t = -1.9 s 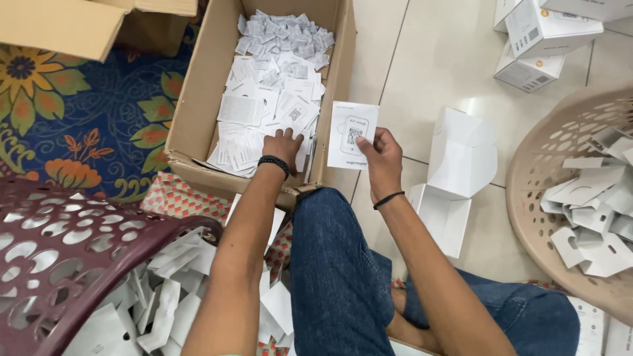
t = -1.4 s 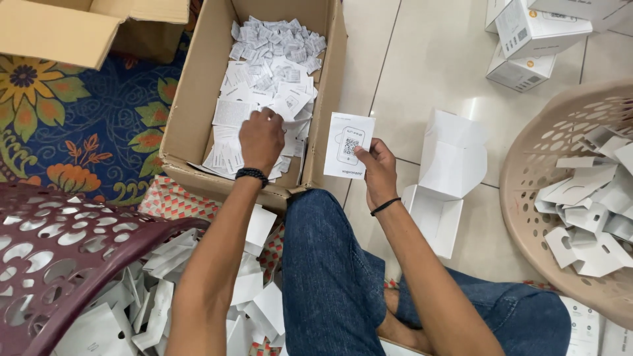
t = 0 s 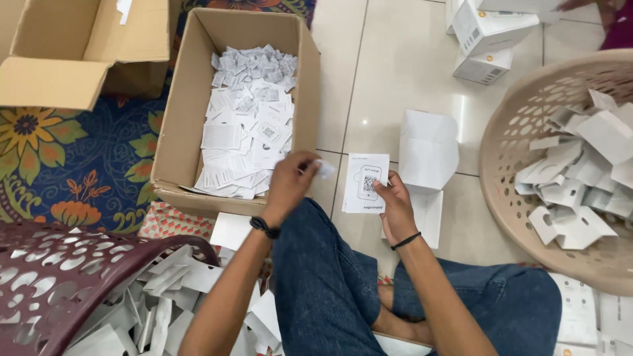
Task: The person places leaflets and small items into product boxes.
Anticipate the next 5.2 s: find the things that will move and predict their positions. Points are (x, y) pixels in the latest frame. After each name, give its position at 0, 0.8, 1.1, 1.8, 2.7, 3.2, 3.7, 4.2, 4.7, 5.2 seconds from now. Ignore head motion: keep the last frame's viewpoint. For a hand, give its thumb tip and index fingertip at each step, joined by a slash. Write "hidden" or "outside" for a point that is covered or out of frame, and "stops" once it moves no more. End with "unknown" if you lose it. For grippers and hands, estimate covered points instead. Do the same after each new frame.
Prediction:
white product box with hinged lid: (420, 196) (420, 196) (420, 196) (420, 196) (413, 212) (411, 213) (413, 197) stops
QR code leaflet: (366, 183) (466, 220) (466, 220) (466, 220) hidden hidden hidden hidden hidden hidden
small white sachet: (324, 168) (441, 232) (450, 235) (441, 232) hidden hidden hidden hidden hidden hidden
folded cardboard insert with slot: (569, 226) (569, 226) (564, 222) (573, 238) (417, 218) (412, 226) (407, 213) stops
white cardboard cover with round hole: hidden hidden hidden hidden hidden hidden hidden (209, 321) (220, 327) (438, 260)
left hand: (319, 163)/(317, 159) (456, 236)/(453, 227) (467, 239)/(465, 231) (459, 234)/(458, 227) (400, 215)/(408, 203) (399, 211)/(408, 201) (372, 255)/(367, 233) (210, 323)/(192, 316) (235, 326)/(213, 311) (391, 243)/(393, 246)
right hand: (375, 182)/(373, 174) (472, 218)/(485, 207) (528, 231)/(535, 225) (543, 248)/(552, 241) (431, 242)/(429, 229) (425, 246)/(434, 225) (389, 230)/(397, 210) (224, 305)/(208, 288) (239, 305)/(232, 298) (461, 251)/(443, 231)

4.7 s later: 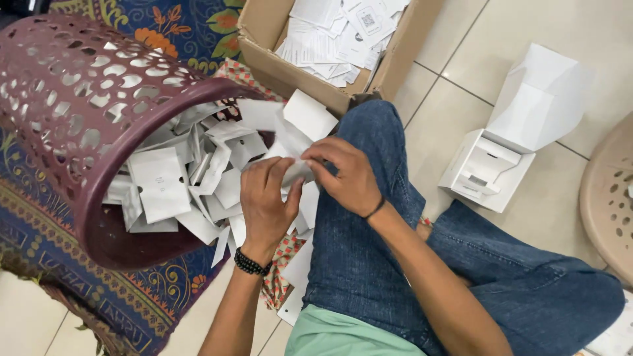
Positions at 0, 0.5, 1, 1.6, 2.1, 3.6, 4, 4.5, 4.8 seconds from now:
white product box with hinged lid: (500, 153) (500, 153) (500, 153) (506, 162) (499, 157) (530, 160) (502, 186) (522, 177) (549, 185)
white cardboard cover with round hole: (295, 170) (530, 197) (519, 183) (506, 172) (510, 169) (499, 169) hidden hidden hidden
left hand: (302, 181)/(288, 158) (481, 166)/(478, 173) (487, 173)/(491, 159) (479, 171)/(480, 149) (498, 195)/(520, 181) (489, 106)/(493, 115) (482, 174)/(483, 135) (478, 150)/(461, 148) (491, 157)/(475, 147)
right hand: (310, 166)/(306, 157) (553, 203)/(534, 183) (523, 189)/(526, 182) (495, 194)/(529, 179) (477, 200)/(499, 185) (596, 164)/(541, 148) (495, 179)/(517, 168) (535, 194)/(509, 183) (564, 202)/(538, 184)

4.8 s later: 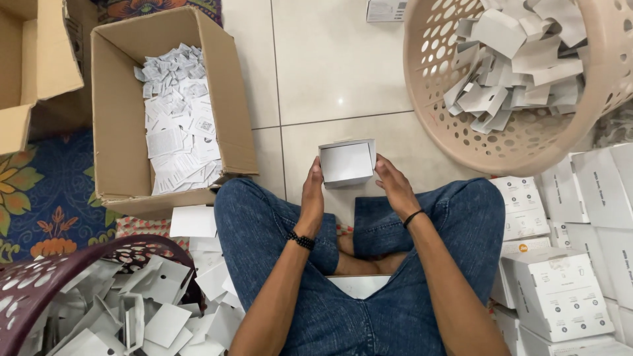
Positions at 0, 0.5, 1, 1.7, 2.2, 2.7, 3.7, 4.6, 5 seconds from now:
white product box with hinged lid: (347, 163) (350, 159) (350, 146) outside stops
white product box with hinged lid: (561, 295) (561, 295) (561, 295) (561, 295) (561, 295) (543, 271) (388, 170) (355, 148) (340, 161)
left hand: (316, 165)/(317, 159) (331, 174)/(315, 163) (327, 168)/(328, 162) (339, 164)/(343, 165) (418, 179)/(417, 169) (547, 261)/(548, 248) (365, 175)/(364, 165) (338, 165)/(338, 157) (319, 86)/(319, 52)
right hand: (381, 161)/(375, 153) (369, 164)/(379, 162) (369, 160)/(373, 160) (396, 16)/(396, 16) (468, 205)/(464, 197) (521, 286)/(581, 264) (399, 197)/(379, 152) (371, 160)/(421, 125) (364, 185)/(369, 174)

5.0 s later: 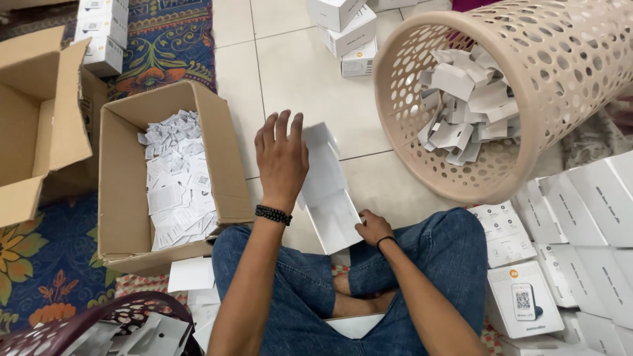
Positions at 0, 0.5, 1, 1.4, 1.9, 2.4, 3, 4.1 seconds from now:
white product box with hinged lid: (329, 206) (341, 200) (347, 191) (332, 190) stops
QR code leaflet: hidden hidden hidden (226, 174) (209, 171) (245, 180) (288, 212) (226, 207)
leaflet with round logo: hidden hidden hidden hidden hidden hidden (210, 204) (194, 202)
left hand: (301, 143)/(298, 116) (345, 244)/(339, 224) (219, 186)/(210, 179) (227, 184)/(226, 170) (213, 179)/(210, 172) (202, 168)/(208, 173) (221, 209)/(209, 202) (220, 224)/(222, 218)
right hand: (357, 226)/(361, 214) (365, 225)/(369, 209) (345, 230)/(351, 225) (322, 223)/(323, 211) (266, 215)/(266, 205) (244, 183)/(243, 177) (288, 212)/(288, 207) (224, 204)/(227, 191)

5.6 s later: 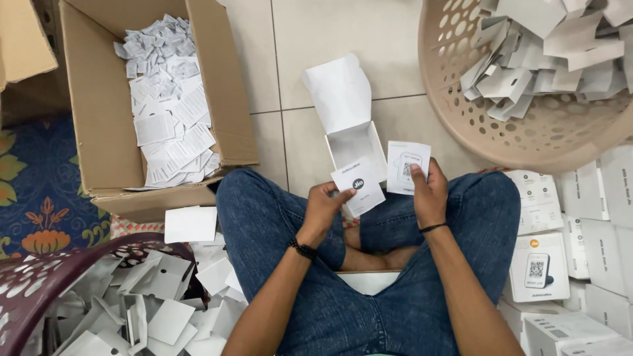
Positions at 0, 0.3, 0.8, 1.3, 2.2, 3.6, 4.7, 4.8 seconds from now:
white product box with hinged lid: (351, 136) (351, 136) (351, 136) (349, 136) (360, 132) (348, 150) (328, 145) (328, 145)
QR code leaflet: (408, 167) (368, 191) (353, 197) (358, 168) hidden hidden hidden hidden
leaflet with round logo: (358, 187) (363, 185) (354, 180) (358, 157) (362, 153) hidden hidden hidden
folded cardboard insert with slot: (502, 82) (502, 82) (502, 82) (502, 82) (520, 86) (359, 164) (352, 148) (352, 148)
white cardboard cover with round hole: hidden hidden hidden hidden hidden hidden (195, 274) (205, 267)
left hand: (355, 191)/(355, 192) (348, 185)/(347, 181) (351, 180)/(356, 174) (354, 187)/(345, 168) (380, 189)/(379, 172) (337, 155)/(335, 152) (211, 291)/(193, 286) (213, 291)/(197, 288)
right hand: (409, 167)/(404, 164) (370, 183)/(369, 175) (355, 181)/(353, 170) (358, 154)/(363, 145) (491, 117)/(524, 102) (381, 181)/(385, 168) (198, 285)/(189, 275) (196, 283)/(189, 272)

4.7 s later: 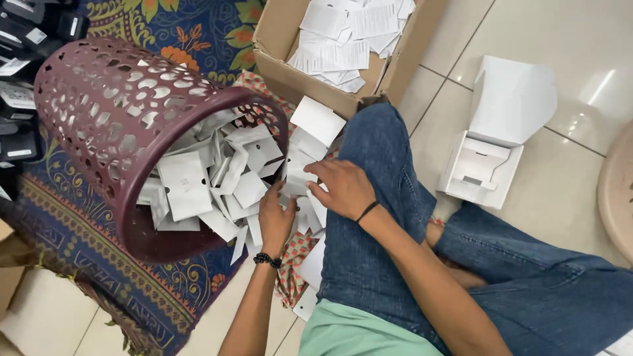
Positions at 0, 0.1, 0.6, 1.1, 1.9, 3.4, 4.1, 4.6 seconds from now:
white product box with hinged lid: (488, 150) (488, 150) (488, 150) (488, 150) (503, 161) (494, 165) (482, 162) (498, 143)
white cardboard cover with round hole: (300, 173) (296, 174) (277, 168) (455, 172) (491, 177) (479, 178) (484, 169) (484, 153)
left hand: (293, 196)/(282, 181) (290, 197)/(278, 186) (289, 204)/(285, 205) (428, 188)/(424, 158) (479, 190)/(481, 143) (468, 192)/(468, 151) (478, 167)/(486, 137) (488, 95)/(480, 110)
right hand: (309, 183)/(307, 170) (311, 180)/(310, 167) (320, 190)/(326, 162) (486, 205)/(497, 167) (512, 193)/(534, 173) (499, 206)/(520, 180) (476, 204)/(505, 179) (572, 127)/(532, 131)

